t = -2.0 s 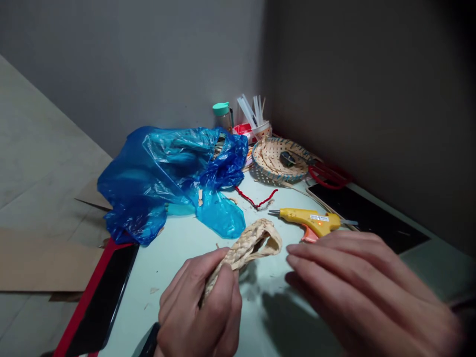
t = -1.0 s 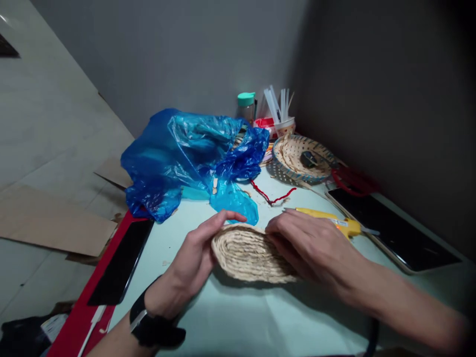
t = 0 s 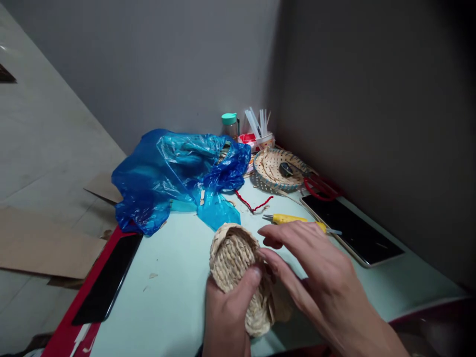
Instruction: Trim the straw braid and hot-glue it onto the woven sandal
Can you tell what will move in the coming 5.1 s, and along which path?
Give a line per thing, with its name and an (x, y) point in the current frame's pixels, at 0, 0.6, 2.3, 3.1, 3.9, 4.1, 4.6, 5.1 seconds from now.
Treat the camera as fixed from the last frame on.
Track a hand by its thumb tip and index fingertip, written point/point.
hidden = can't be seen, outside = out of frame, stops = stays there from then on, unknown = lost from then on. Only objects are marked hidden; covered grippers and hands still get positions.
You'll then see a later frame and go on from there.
woven straw sandal: (241, 273) (246, 269) (266, 277) (267, 328) (241, 289) (243, 298) (238, 306) (241, 320)
left hand: (262, 258)/(252, 245) (265, 265)/(253, 257) (265, 281)/(253, 260) (302, 310)/(289, 290) (264, 273)/(240, 244) (238, 272)/(210, 244) (225, 264)/(211, 244) (223, 260)/(220, 248)
right hand: (267, 248)/(262, 245) (269, 252)/(266, 255) (261, 286)/(255, 224) (254, 289)/(233, 271) (249, 258)/(240, 228) (245, 264)/(233, 237) (238, 269)/(229, 242) (239, 270)/(229, 240)

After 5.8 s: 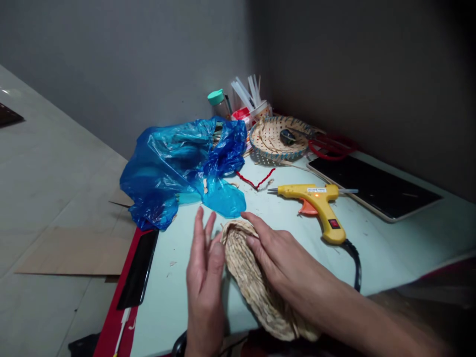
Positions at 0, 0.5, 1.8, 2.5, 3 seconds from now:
woven straw sandal: (258, 281) (265, 276) (255, 234) (264, 239) (263, 261)
left hand: (213, 235)/(199, 211) (226, 230)/(232, 223) (228, 219)/(230, 213) (222, 226)/(222, 217) (228, 228)/(232, 227)
right hand: (251, 238)/(241, 214) (246, 233)/(235, 215) (247, 197)/(245, 201) (290, 248)/(279, 195) (311, 212)/(329, 218)

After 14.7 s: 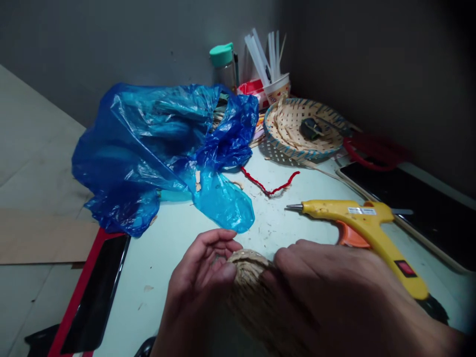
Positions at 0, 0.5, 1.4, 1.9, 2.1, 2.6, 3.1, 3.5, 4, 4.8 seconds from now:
woven straw sandal: (253, 293) (260, 305) (277, 330) (282, 329) (274, 313) (264, 316) (279, 328) (271, 322) (263, 313) (271, 289)
left hand: (234, 248)/(233, 236) (254, 274)/(242, 242) (249, 262)/(239, 245) (238, 260)/(229, 241) (224, 257)/(217, 237) (211, 305)/(201, 296) (223, 322)/(212, 305) (225, 325)/(212, 304) (235, 312)/(229, 294) (238, 261)/(242, 224)

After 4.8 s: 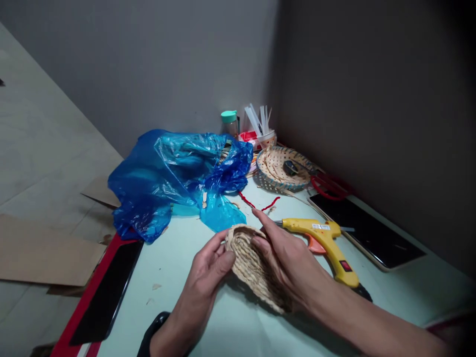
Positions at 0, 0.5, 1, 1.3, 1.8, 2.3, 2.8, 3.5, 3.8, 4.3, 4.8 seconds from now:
woven straw sandal: (254, 269) (249, 304) outside outside (289, 355) (251, 337) (270, 335) (289, 281) (271, 266) (274, 282) (288, 293)
left hand: (234, 245)/(238, 227) (228, 249)/(243, 250) (255, 276)/(272, 285) (266, 286)/(279, 292) (262, 270)/(270, 276) (253, 262)/(257, 266) (274, 281)/(271, 270) (273, 275)/(275, 249) (261, 274)/(274, 250) (268, 282)/(267, 253) (288, 300)/(275, 258)
right hand: (257, 237)/(248, 213) (253, 271)/(256, 223) (288, 273)/(263, 238) (277, 290)/(248, 270) (349, 265)/(305, 209) (356, 275)/(325, 248) (310, 286)/(293, 250) (302, 298)/(288, 259) (280, 281)/(272, 247) (287, 266)/(283, 277) (301, 286)/(316, 310)

